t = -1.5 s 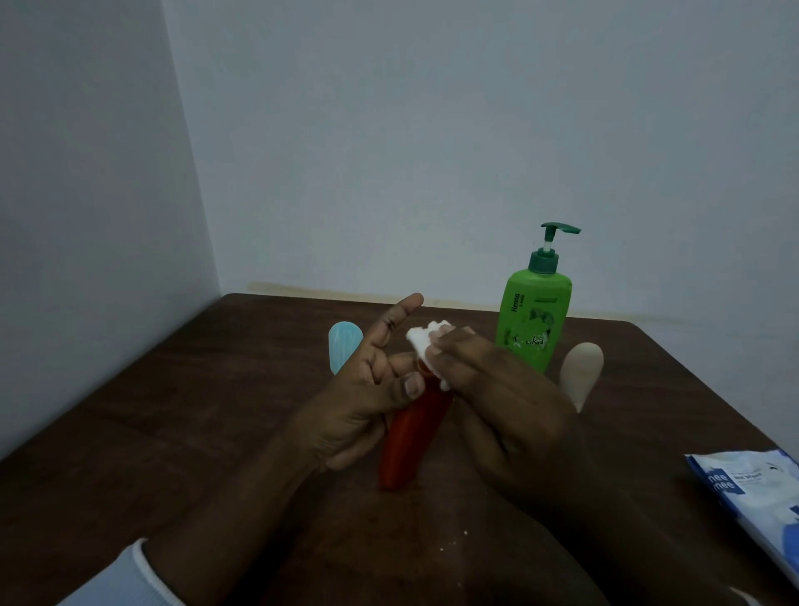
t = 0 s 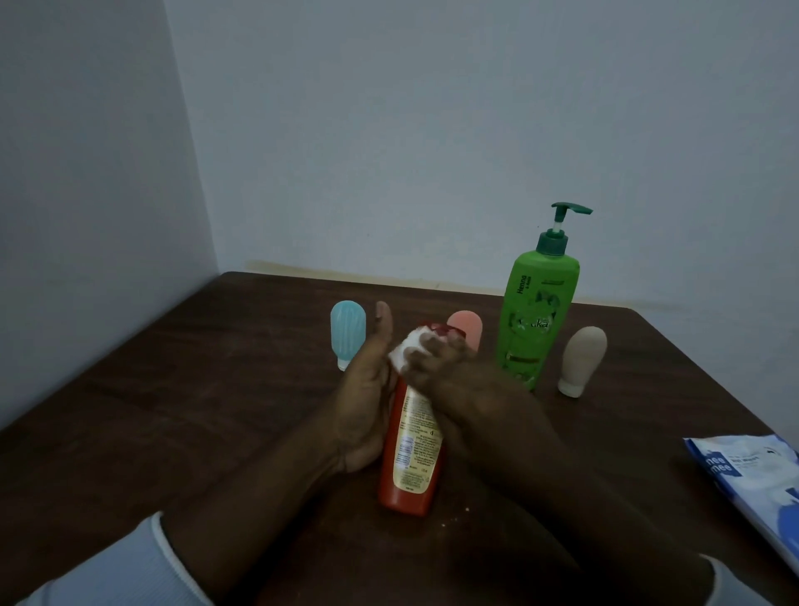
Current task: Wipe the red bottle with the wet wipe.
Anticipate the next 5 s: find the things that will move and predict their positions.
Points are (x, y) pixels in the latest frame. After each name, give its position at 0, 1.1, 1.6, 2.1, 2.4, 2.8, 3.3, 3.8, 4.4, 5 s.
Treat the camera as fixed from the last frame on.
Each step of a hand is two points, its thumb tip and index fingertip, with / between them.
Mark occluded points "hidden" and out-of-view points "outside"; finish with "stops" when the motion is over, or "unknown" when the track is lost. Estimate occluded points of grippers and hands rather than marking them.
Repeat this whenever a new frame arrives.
red shampoo bottle: (419, 422) (403, 396) (410, 423) (384, 400) (393, 407) (400, 403) (410, 424) (407, 401) (394, 361) (413, 363)
white wet wipe: (411, 349) (372, 468) (432, 341) (472, 314) (453, 324) (415, 350) (428, 344) (446, 333) (440, 363) (442, 412)
left hand: (385, 310)/(448, 342) (380, 331)/(423, 357) (415, 334)/(455, 380) (399, 324)/(425, 358) (411, 321)/(467, 362) (399, 323)/(445, 359) (417, 337)/(457, 374) (403, 318)/(453, 353) (397, 310)/(365, 269) (440, 389)/(398, 335)
right hand: (431, 402)/(407, 362) (415, 487)/(388, 484) (467, 375)/(440, 347) (507, 345)/(484, 303) (495, 355)/(467, 310) (435, 396)/(409, 364) (434, 396)/(410, 369) (468, 368)/(445, 338) (474, 377)/(453, 371) (459, 404)/(443, 417)

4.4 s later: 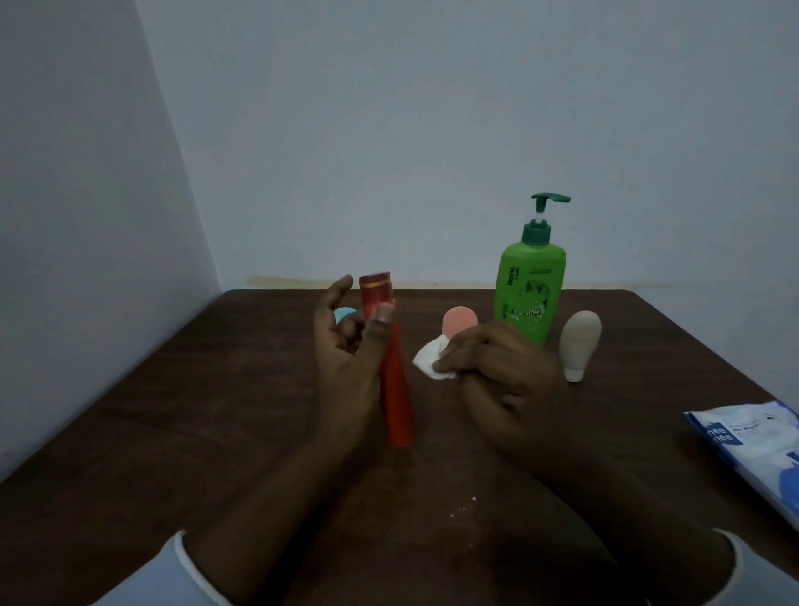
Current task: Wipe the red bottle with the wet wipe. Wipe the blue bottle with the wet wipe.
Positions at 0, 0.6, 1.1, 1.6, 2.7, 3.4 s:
red shampoo bottle: (390, 361) (410, 362) (406, 341) (405, 320) stops
white wet wipe: (433, 359) (442, 406) (462, 440) (458, 440) (453, 426) (498, 408)
left hand: (388, 312)/(356, 276) (438, 384)/(393, 336) (431, 379)/(394, 347) (425, 359)/(381, 331) (425, 373)/(382, 339) (374, 372)/(303, 321)
right hand: (468, 369)/(446, 365) (457, 397)/(443, 411) (461, 419)/(464, 440) (460, 416)/(462, 436) (464, 404)/(451, 423) (512, 386)/(493, 393)

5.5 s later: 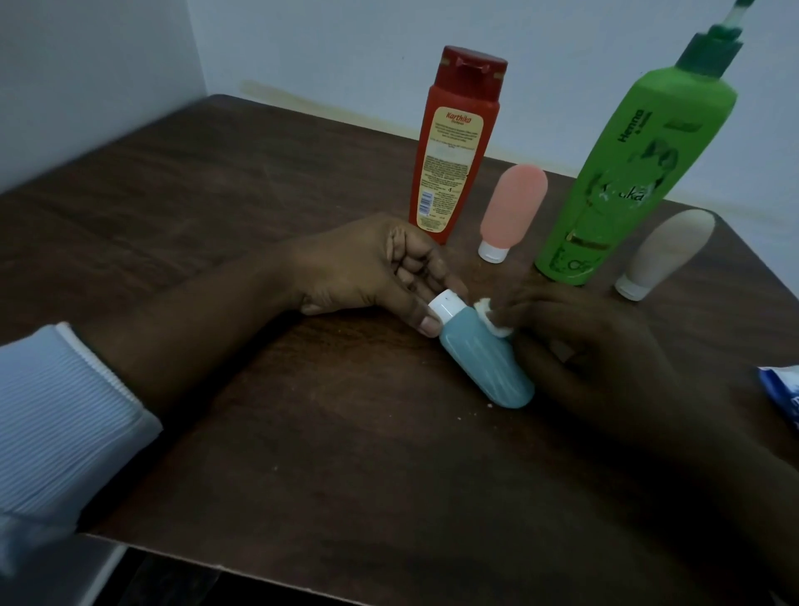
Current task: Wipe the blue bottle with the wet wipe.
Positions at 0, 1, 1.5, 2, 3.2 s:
white wet wipe: (491, 319) (463, 335) (456, 339) (472, 319) (529, 354)
right hand: (518, 338)/(494, 318) (484, 361)/(460, 341) (484, 357)/(459, 336) (501, 335)/(473, 315) (543, 335)/(526, 327)

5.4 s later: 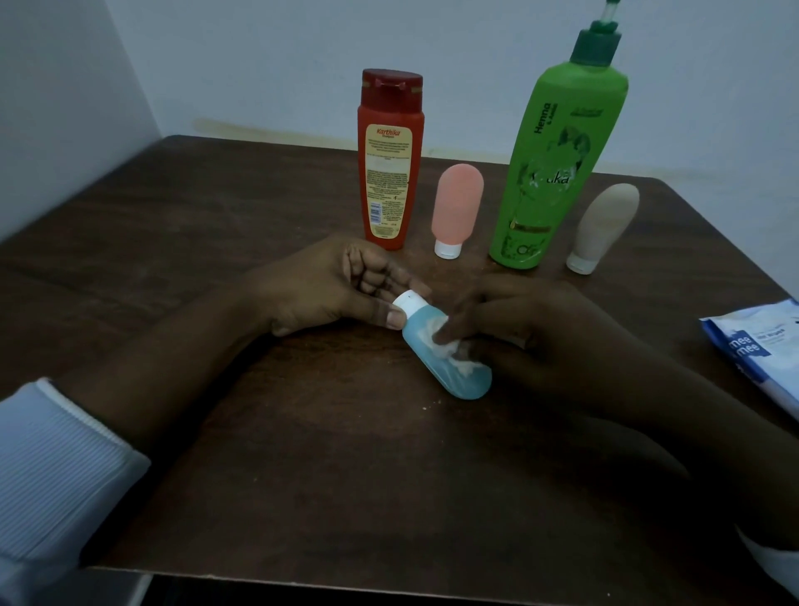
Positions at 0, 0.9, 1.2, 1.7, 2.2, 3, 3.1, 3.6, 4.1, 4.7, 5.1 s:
white wet wipe: (447, 341) (445, 336) (434, 374) (430, 337) (442, 347) (469, 317) (448, 299) (464, 313) (495, 299) (520, 225) (527, 219)
small blue bottle: (443, 347) (447, 341) (437, 336) (448, 342) (446, 340) (457, 338) (467, 348) (473, 356) (447, 297) (461, 239) (463, 232)
left hand: (391, 321)/(418, 294) (394, 316)/(421, 289) (394, 316)/(420, 290) (397, 314)/(422, 289) (398, 312)/(420, 288) (401, 322)/(425, 289) (403, 329)/(427, 293) (408, 338)/(435, 300) (394, 276)/(412, 244) (396, 246)/(406, 215) (403, 260)/(404, 227)
right hand: (469, 345)/(443, 334) (465, 344)/(443, 332) (452, 376)/(434, 361) (449, 340)/(424, 324) (464, 346)/(441, 341) (492, 312)/(470, 307) (484, 300)/(456, 291) (493, 300)/(463, 295) (515, 288)/(491, 291) (528, 254)/(523, 208) (522, 247)/(528, 207)

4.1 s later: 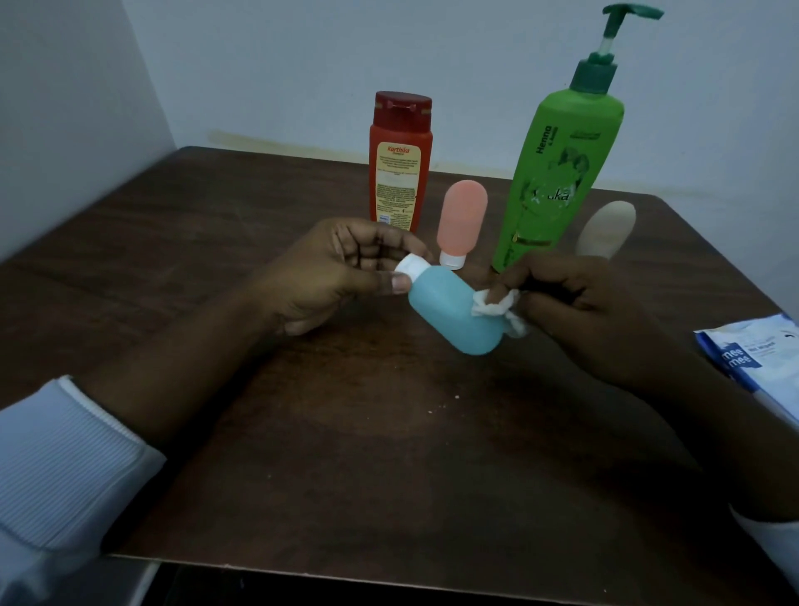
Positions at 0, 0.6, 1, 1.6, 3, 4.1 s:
white wet wipe: (498, 309) (522, 239) (529, 233) (470, 256) (471, 325) (453, 317)
small blue bottle: (452, 306) (466, 251) (469, 245) (454, 251) (448, 338) (447, 348)
left hand: (401, 285)/(420, 255) (404, 257)/(414, 228) (411, 271)/(412, 239) (463, 319)/(454, 269) (416, 288)/(437, 286) (413, 304)/(435, 297)
right hand: (517, 298)/(494, 301) (530, 266)/(525, 224) (524, 260)/(530, 223) (499, 284)/(483, 250) (497, 330)/(460, 313) (477, 340)/(462, 327)

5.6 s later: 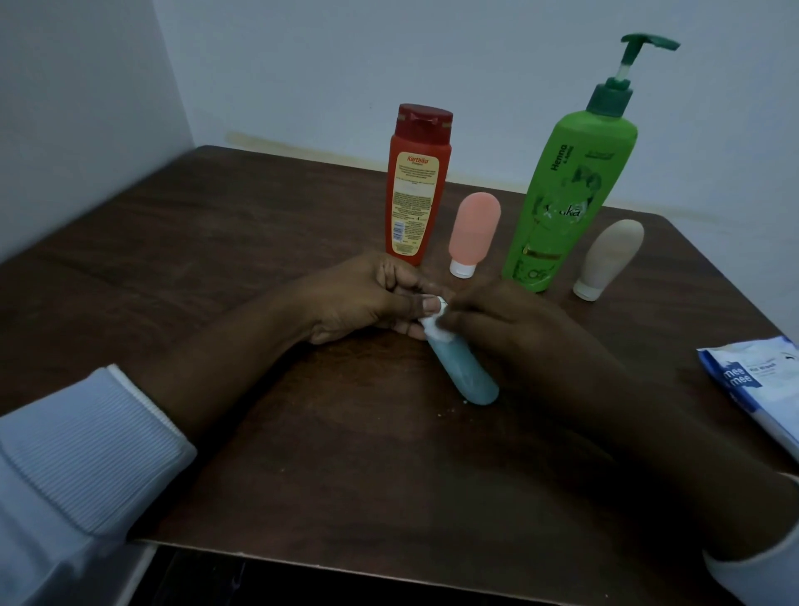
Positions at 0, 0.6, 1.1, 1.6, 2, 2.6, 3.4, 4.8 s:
white wet wipe: (438, 326) (471, 355) (493, 378) (490, 380) (432, 333) (436, 355) (493, 386) (476, 296)
small blue bottle: (459, 355) (458, 354) (458, 353) (458, 354) (457, 357) (457, 354) (458, 353) (462, 315)
left hand: (428, 310)/(447, 305) (428, 311)/(451, 303) (428, 310)/(450, 302) (429, 307)/(451, 303) (431, 305)/(450, 303) (428, 307)/(449, 303) (425, 311)/(447, 302) (420, 282)/(442, 267)
right hand: (466, 344)/(444, 319) (495, 355)/(475, 356) (503, 359)/(487, 356) (504, 381)/(490, 375) (464, 356)/(438, 346) (471, 375)/(446, 371) (508, 375)/(492, 382) (477, 379)/(468, 299)

